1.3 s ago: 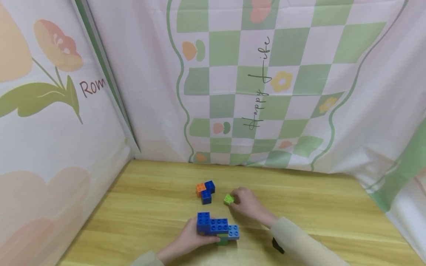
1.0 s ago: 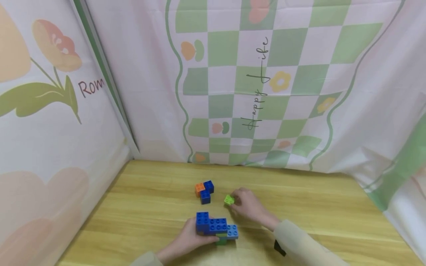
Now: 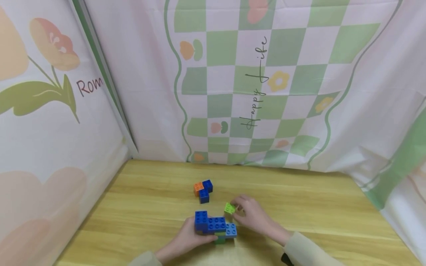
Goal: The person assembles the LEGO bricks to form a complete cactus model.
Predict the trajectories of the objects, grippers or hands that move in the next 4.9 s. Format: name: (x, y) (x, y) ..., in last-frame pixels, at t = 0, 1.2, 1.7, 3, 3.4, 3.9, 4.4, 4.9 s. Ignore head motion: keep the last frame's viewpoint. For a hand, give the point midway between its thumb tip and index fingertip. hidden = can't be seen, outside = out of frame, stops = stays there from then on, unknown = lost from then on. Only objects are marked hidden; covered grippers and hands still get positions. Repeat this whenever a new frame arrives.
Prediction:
lime green LEGO brick: (230, 209) (237, 217) (237, 225) (237, 228) stops
right hand: (240, 210) (247, 219) (247, 226) (246, 228) stops

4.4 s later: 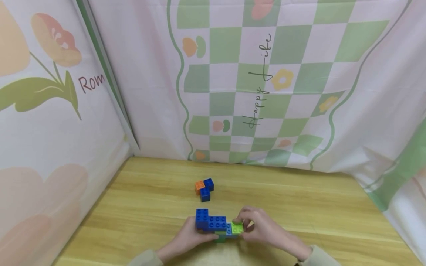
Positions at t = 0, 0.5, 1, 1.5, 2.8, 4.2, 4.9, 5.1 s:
right hand: (247, 230) (247, 229) (246, 229) (245, 219) (230, 188) (219, 182) (224, 183) (227, 183)

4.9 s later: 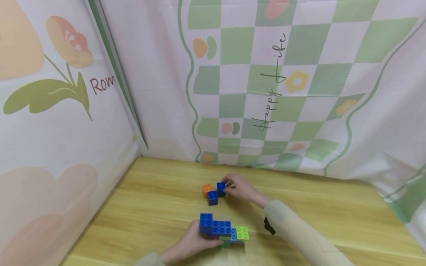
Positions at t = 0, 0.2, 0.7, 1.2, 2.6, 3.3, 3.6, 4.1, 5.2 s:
blue square LEGO brick: (221, 189) (224, 190) (230, 197) (236, 206) (249, 218) (250, 226) stops
right hand: (232, 186) (235, 187) (241, 195) (246, 203) (260, 215) (261, 223) (260, 224) (257, 228) (256, 229)

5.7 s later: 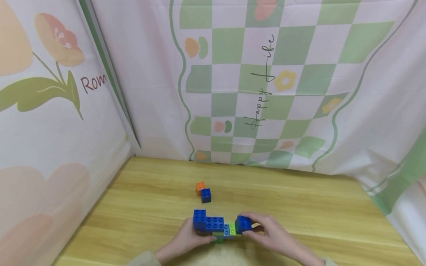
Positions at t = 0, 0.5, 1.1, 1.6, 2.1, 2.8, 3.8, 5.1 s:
right hand: (248, 224) (246, 224) (245, 223) (244, 223) (245, 223) (244, 222) (248, 211) (229, 192)

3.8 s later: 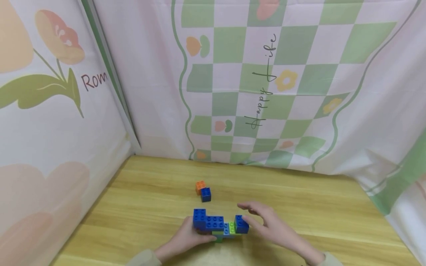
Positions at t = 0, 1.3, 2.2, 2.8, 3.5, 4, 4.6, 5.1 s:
blue square LEGO brick: (206, 194) (206, 194) (206, 194) (206, 193) (211, 194) (214, 197) (219, 202) (219, 210)
right hand: (249, 210) (229, 191) (217, 192) (216, 192) (221, 193) (224, 195) (229, 201) (230, 208)

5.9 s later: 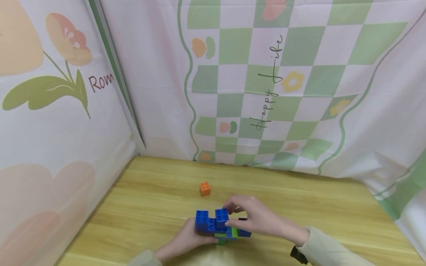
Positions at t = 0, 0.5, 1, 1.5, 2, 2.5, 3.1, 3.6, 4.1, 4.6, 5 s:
right hand: (232, 217) (230, 219) (230, 221) (230, 222) (230, 222) (229, 221) (230, 204) (230, 190) (227, 187) (222, 186) (218, 185)

